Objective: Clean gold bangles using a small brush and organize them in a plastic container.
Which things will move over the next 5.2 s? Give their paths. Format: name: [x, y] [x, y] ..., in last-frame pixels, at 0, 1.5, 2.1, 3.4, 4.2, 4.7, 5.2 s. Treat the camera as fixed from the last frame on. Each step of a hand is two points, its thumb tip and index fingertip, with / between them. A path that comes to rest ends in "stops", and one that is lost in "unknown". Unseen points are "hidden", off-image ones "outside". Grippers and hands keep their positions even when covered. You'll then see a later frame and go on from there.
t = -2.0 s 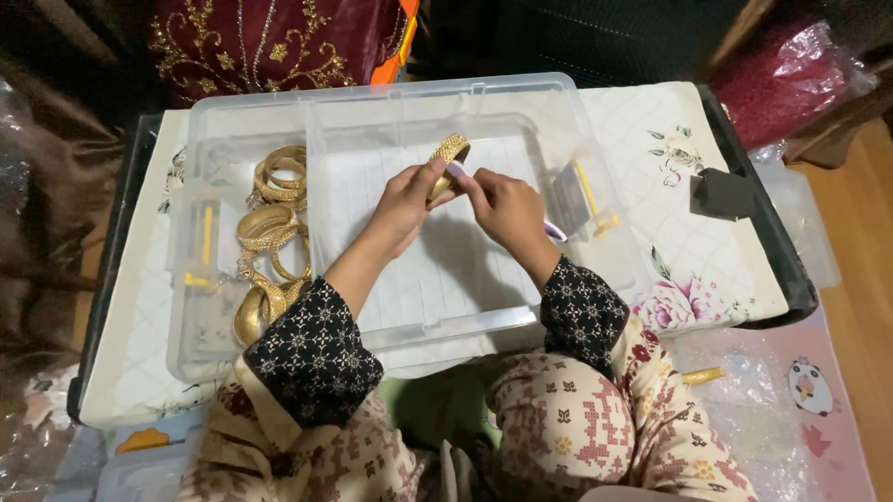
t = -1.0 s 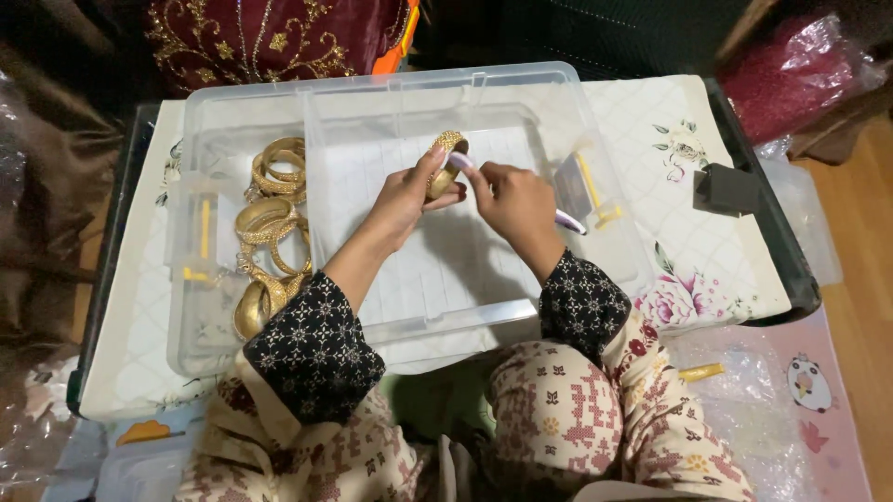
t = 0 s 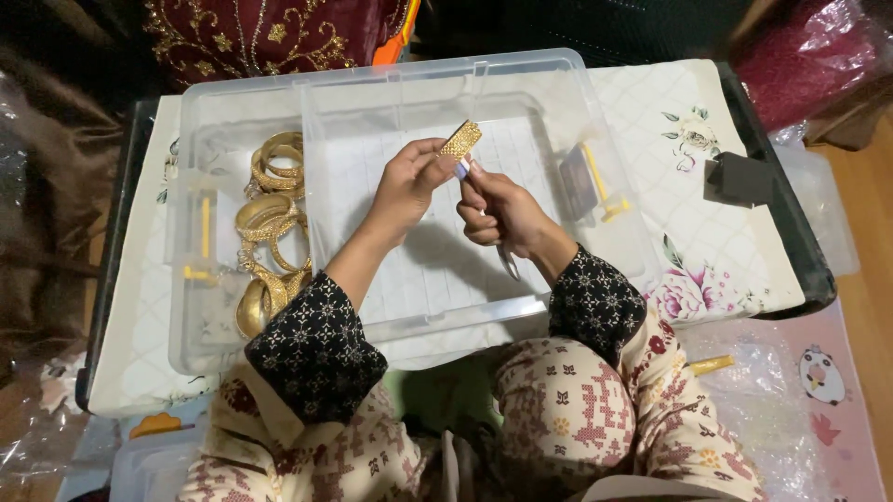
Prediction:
textured gold bangle: [458, 145] [416, 151] [464, 175] [653, 269] [827, 480] [752, 498] [666, 496]
purple and white toothbrush: [487, 220] [490, 240] [473, 252] stops
left hand: [455, 156]/[446, 142] [381, 125]/[440, 171] [430, 143]/[474, 190] [631, 251]/[628, 241] [814, 443]/[799, 436] [742, 468]/[735, 461] outside
right hand: [474, 158]/[486, 201] [481, 239]/[474, 232] [496, 152]/[464, 158] [698, 281]/[685, 250] outside/[868, 485] outside/[772, 500] outside

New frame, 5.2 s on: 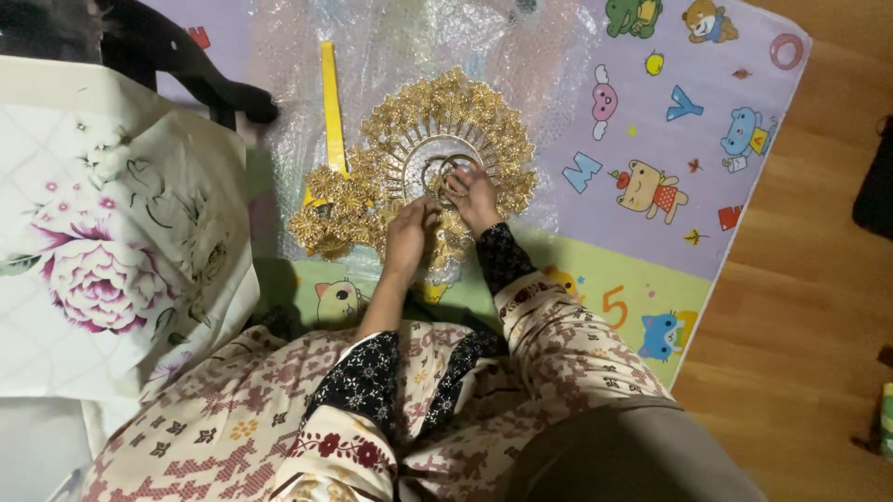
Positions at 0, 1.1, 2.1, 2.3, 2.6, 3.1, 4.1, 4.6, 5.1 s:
left hand: [419, 204]/[430, 196] [437, 204]/[421, 182] [107, 227]/outside outside outside outside outside outside outside
right hand: [487, 165]/[473, 162] [434, 199]/[470, 167] [129, 207]/[102, 141] outside outside outside outside outside outside

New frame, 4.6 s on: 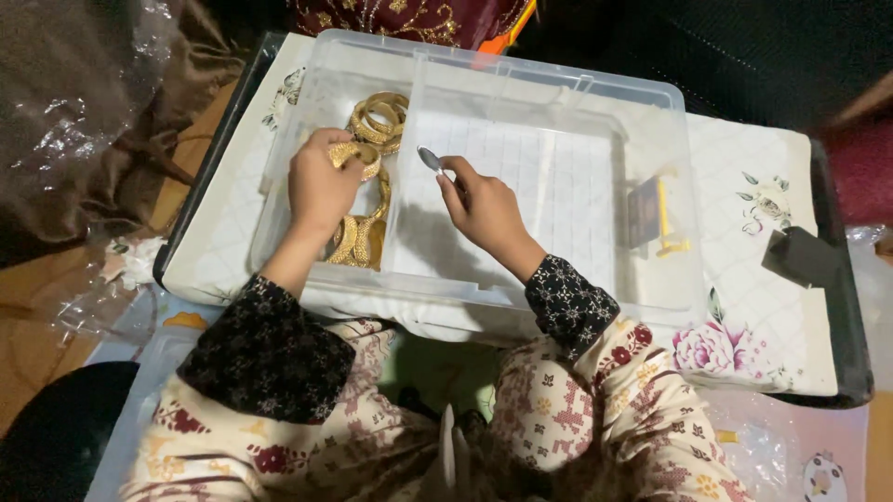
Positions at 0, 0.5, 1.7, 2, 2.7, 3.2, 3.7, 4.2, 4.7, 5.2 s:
purple and white toothbrush: [459, 187] [575, 108] [590, 155] [597, 143] [589, 155] [611, 151] [590, 156] [588, 157] [601, 153] [608, 155]
textured gold bangle: [354, 159] [508, 95] [538, 132] [541, 127] [538, 132] [547, 134] [540, 135] [549, 136] [547, 140] [535, 140]
left hand: [353, 162]/[348, 139] [507, 91]/[503, 55] [532, 149]/[511, 90] [533, 148]/[516, 89] [533, 159]/[529, 105] [537, 157]/[525, 102] [538, 155]/[518, 103] [544, 163]/[554, 146] [539, 160]/[552, 151] [534, 168]/[541, 153]
right hand: [444, 180]/[440, 169] [559, 95]/[557, 73] [559, 136]/[575, 173] [581, 128]/[586, 173] [545, 139]/[569, 174] [601, 118]/[596, 167] [583, 130]/[567, 169] [555, 146]/[561, 172] [575, 138]/[578, 168] [591, 132]/[586, 170]

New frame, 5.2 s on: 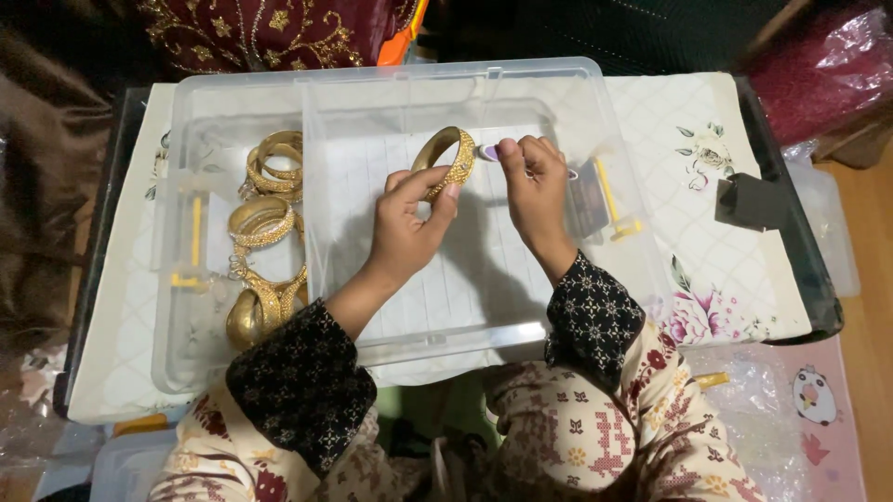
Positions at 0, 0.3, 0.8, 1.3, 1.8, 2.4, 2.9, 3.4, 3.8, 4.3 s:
purple and white toothbrush: [527, 163] [510, 176] [521, 170] [530, 168] [526, 171] [524, 168] [522, 175] [515, 177] [527, 172] [533, 170]
textured gold bangle: [444, 163] [448, 166] [450, 184] [452, 183] [450, 180] [450, 181] [454, 168] [457, 173] [455, 172] [449, 165]
right hand: [503, 139]/[510, 178] [463, 172]/[494, 195] [471, 155]/[500, 187] [488, 145]/[512, 181] [487, 150]/[509, 186] [498, 144]/[511, 185] [491, 169]/[504, 192] [478, 182]/[497, 194] [498, 167]/[504, 188] [497, 167]/[510, 183]

